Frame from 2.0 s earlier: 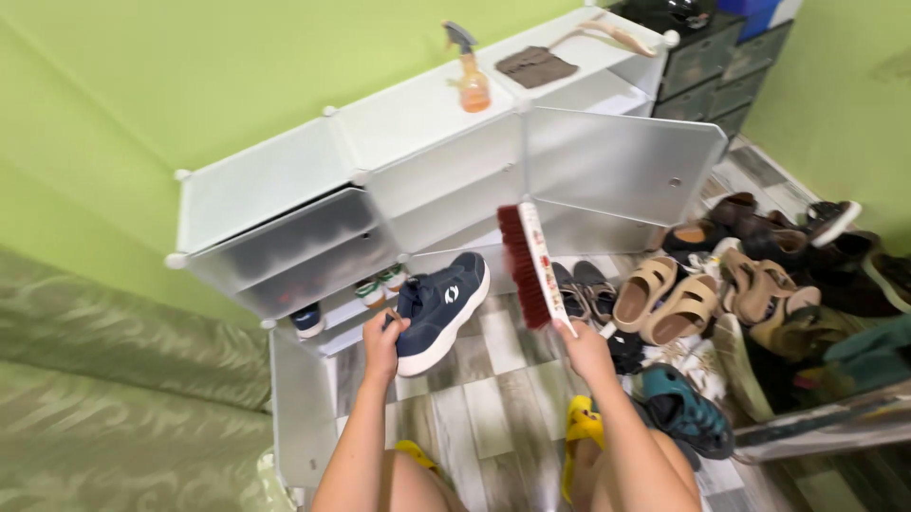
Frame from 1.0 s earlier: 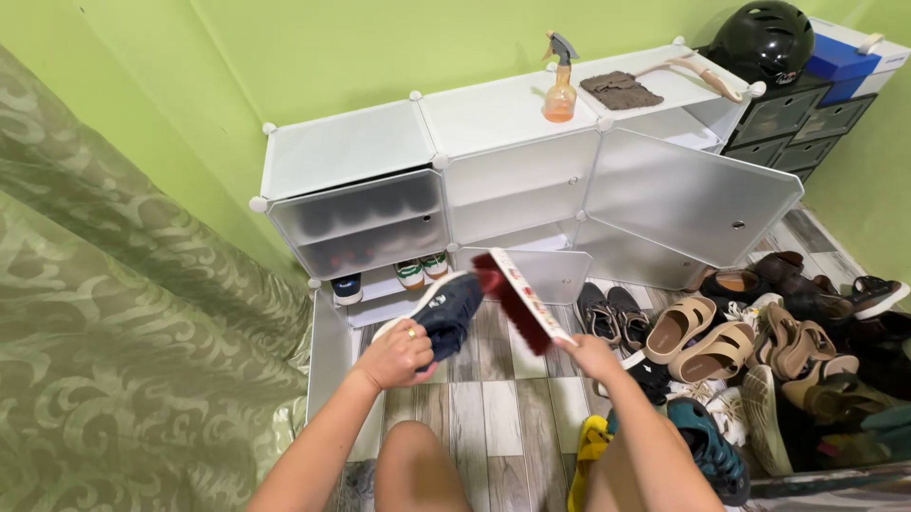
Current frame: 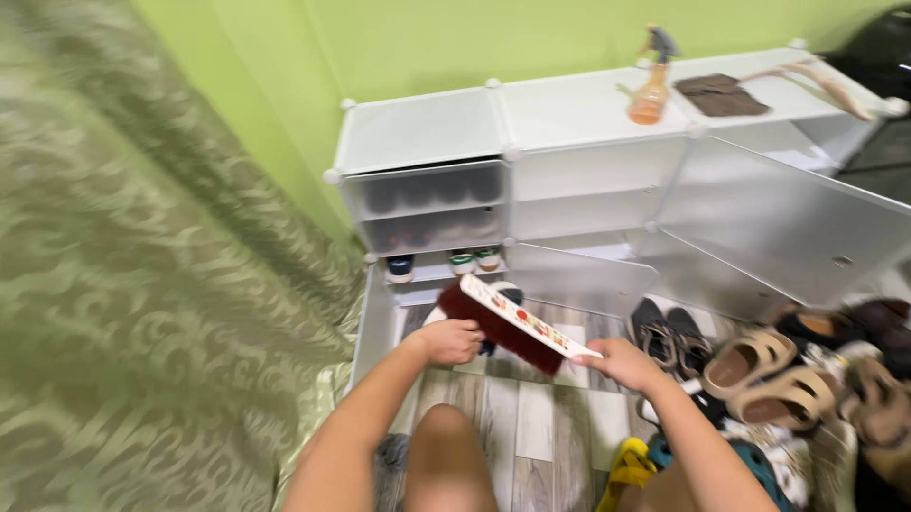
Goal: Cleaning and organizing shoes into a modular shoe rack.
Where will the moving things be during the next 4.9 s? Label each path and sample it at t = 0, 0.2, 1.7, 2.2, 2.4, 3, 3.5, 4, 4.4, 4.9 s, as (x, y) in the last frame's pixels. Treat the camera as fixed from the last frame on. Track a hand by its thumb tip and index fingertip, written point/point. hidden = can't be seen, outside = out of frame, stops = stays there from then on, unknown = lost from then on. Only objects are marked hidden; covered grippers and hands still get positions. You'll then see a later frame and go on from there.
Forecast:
red-bristled brush with white patterned handle: (510, 324) (550, 308) (535, 304) (502, 299) (528, 326) (533, 337) (513, 337) (501, 323) (490, 314) (495, 323)
navy sneaker with white sole: (487, 316) (472, 325) (474, 300) (461, 324) (467, 332) (461, 339) (431, 286) (425, 255) (429, 250) (430, 243)
left hand: (464, 357)/(459, 353) (462, 360)/(457, 356) (457, 273)/(449, 295) (454, 294)/(450, 303) (440, 294)/(440, 303) (452, 312)/(438, 319) (451, 335)/(447, 311) (437, 301)/(439, 282) (439, 283)/(436, 268) (436, 269)/(424, 250)
right hand: (577, 357)/(584, 361) (596, 339)/(617, 347) (569, 358)/(577, 380) (546, 357)/(548, 375) (552, 374)/(564, 388) (554, 387)/(561, 399) (534, 382)/(541, 401) (523, 366)/(526, 382) (509, 353)/(513, 372) (512, 361)/(515, 378)

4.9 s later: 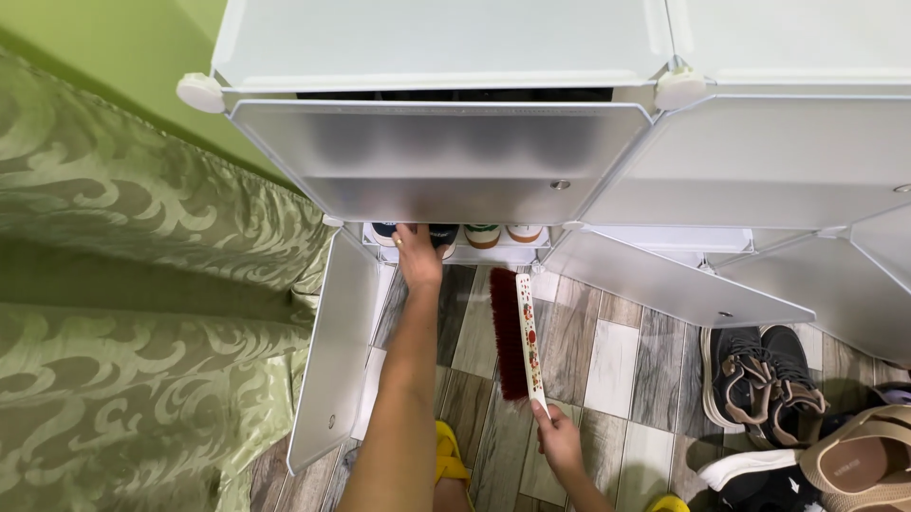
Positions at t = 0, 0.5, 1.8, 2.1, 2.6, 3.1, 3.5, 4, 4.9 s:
red-bristled brush with white patterned handle: (518, 337) (508, 329) (788, 477) outside outside outside outside outside (826, 440)
navy sneaker with white sole: (441, 236) (446, 242) (482, 270) stops
gray sneaker with beige laces: (736, 377) (736, 377) (736, 377) (736, 377) (736, 377) (736, 377) (717, 382) (655, 404) (583, 406)
gray sneaker with beige laces: (790, 384) (790, 384) (790, 384) (790, 384) (790, 384) (790, 384) (765, 423) (693, 468) (726, 492)
left hand: (444, 250)/(430, 220) (446, 243)/(424, 218) (687, 429)/(671, 398) (749, 489)/(754, 476) (717, 458)/(710, 440) (719, 449)/(748, 436) (691, 436)/(695, 434) (610, 451)/(606, 446) (564, 421)/(550, 394)
right hand: (535, 402)/(533, 422) (529, 394)/(533, 415) outside outside outside outside outside outside outside

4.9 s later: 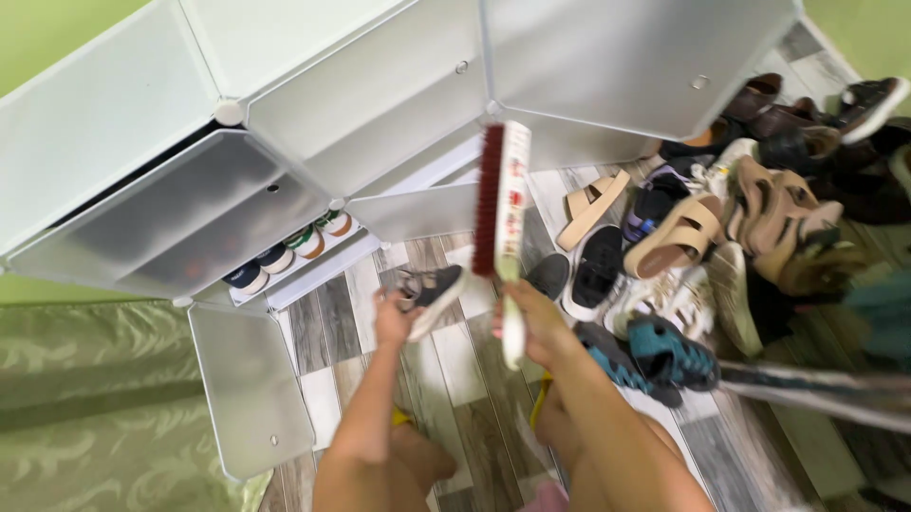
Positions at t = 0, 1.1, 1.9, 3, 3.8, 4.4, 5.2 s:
red-bristled brush with white patterned handle: (504, 206) (489, 246) (718, 216) (692, 230) (514, 216) (430, 250) (393, 301)
gray sneaker with beige laces: (424, 292) (446, 290) (587, 196) (577, 224) stops
teal and black hiking sandal: (672, 353) (672, 353) (672, 353) (661, 344) (429, 270) (354, 347) (318, 366)
left hand: (424, 311)/(405, 300) (439, 298)/(423, 293) (580, 240)/(574, 229) (632, 324)/(640, 322) (411, 290)/(381, 295) (320, 373)/(321, 372) (302, 383)/(304, 384)
right hand: (509, 287)/(504, 290) (532, 309)/(547, 313) (716, 303)/(723, 297) (697, 299)/(699, 304) (559, 296)/(567, 295) (504, 321)/(503, 318) (481, 343)/(486, 334)

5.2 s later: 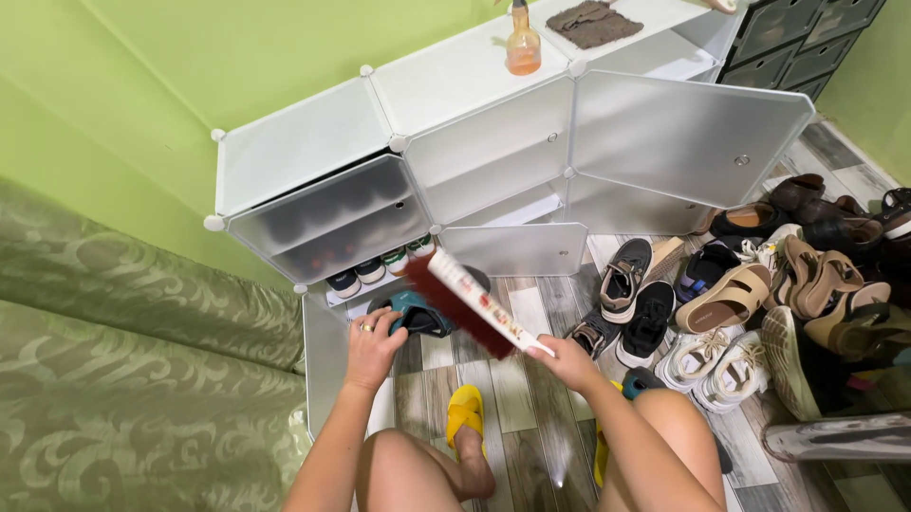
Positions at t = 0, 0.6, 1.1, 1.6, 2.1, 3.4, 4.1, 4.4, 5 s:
red-bristled brush with white patterned handle: (465, 303) (496, 316) (497, 294) (487, 306) (463, 316) (506, 301) (520, 322) (497, 337) (501, 340)
teal and black hiking sandal: (419, 311) (426, 329) (425, 323) (426, 342) (441, 339) (430, 316) (429, 338) (419, 340) (419, 343)
left hand: (397, 335)/(399, 334) (398, 355)/(405, 353) (416, 334)/(407, 320) (407, 320)/(412, 327) (412, 309)/(420, 308) (408, 368)/(422, 361) (401, 378)/(404, 383) (401, 378)/(406, 382) (396, 384)/(413, 378)
right hand: (533, 346)/(537, 346) (536, 347)/(547, 350) (536, 342)/(543, 353) (525, 355)/(535, 364) (520, 370)/(525, 376) (540, 357)/(540, 368) (544, 362)/(557, 364) (538, 373)/(547, 373) (533, 367)/(550, 372)

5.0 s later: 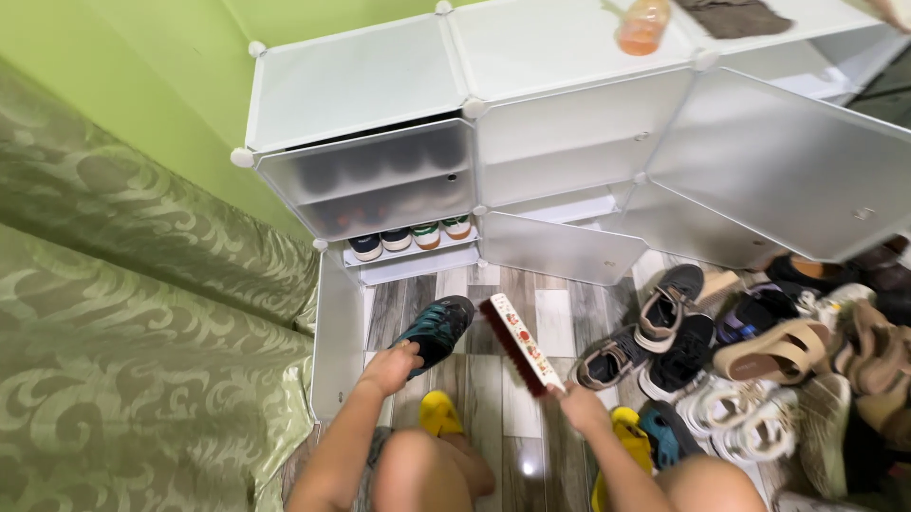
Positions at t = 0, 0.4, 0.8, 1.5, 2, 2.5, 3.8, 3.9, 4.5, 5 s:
red-bristled brush with white patterned handle: (518, 344) (477, 324) (471, 306) (463, 309) (537, 331) (694, 397) (722, 271) (711, 262) (601, 253) (549, 300)
teal and black hiking sandal: (434, 331) (399, 293) (383, 275) stops
teal and black hiking sandal: (666, 431) (666, 431) (666, 431) (666, 431) (666, 431) (666, 431) (634, 326) (626, 326) (573, 322) (464, 302)
left hand: (400, 369)/(418, 365) (404, 333)/(409, 323) (393, 295)/(394, 289) (379, 281)/(365, 269) (488, 329)/(481, 314) (626, 426)/(628, 426) (595, 339)/(579, 330) (591, 345)/(575, 334) (548, 314)/(558, 306) (491, 304)/(488, 289)
right hand: (548, 382)/(562, 388) (502, 364)/(510, 377) (491, 344)/(497, 357) (486, 346)/(491, 359) (540, 386)/(541, 401) (638, 426)/(637, 431) (627, 327)/(667, 333) (626, 332)/(660, 332) (569, 357)/(599, 334) (596, 365)/(602, 362)

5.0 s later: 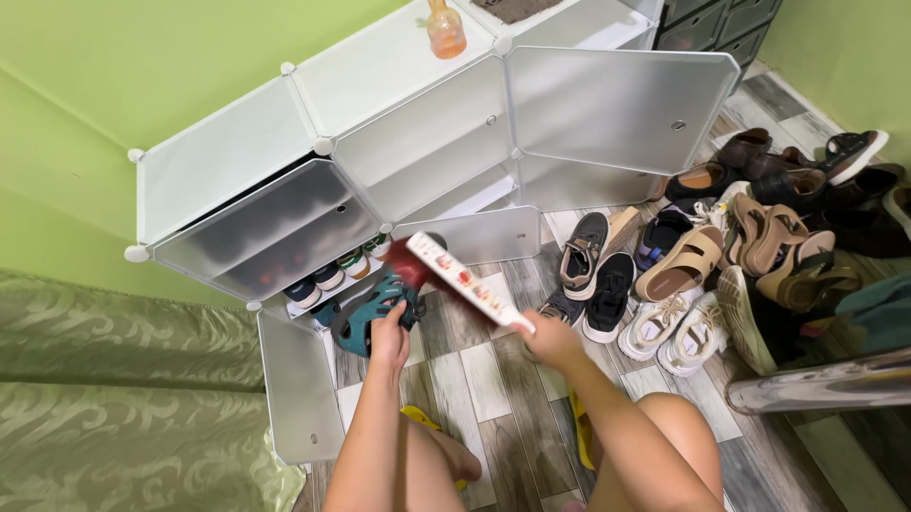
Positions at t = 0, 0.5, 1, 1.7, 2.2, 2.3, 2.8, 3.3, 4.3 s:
red-bristled brush with white patterned handle: (455, 282) (489, 253) (458, 279) (480, 261) (448, 305) (483, 268) (484, 260) (478, 260) (511, 238)
teal and black hiking sandal: (373, 310) (406, 291) (406, 293) (412, 280) (382, 284) (378, 290) (376, 287) (380, 279) (427, 268)
left hand: (406, 304)/(401, 290) (398, 299)/(400, 285) (378, 293)/(390, 281) (379, 290)/(393, 275) (416, 295)/(418, 292) (413, 295)/(411, 293) (406, 302)/(398, 298) (390, 277)/(393, 277) (397, 280)/(408, 270)
right hand: (514, 326)/(523, 322) (534, 307)/(547, 312) (521, 330)/(529, 324) (536, 319)/(547, 317) (522, 340)/(535, 338) (536, 319)/(544, 320) (539, 314)/(552, 320) (538, 318)/(544, 318) (543, 304)/(547, 315)

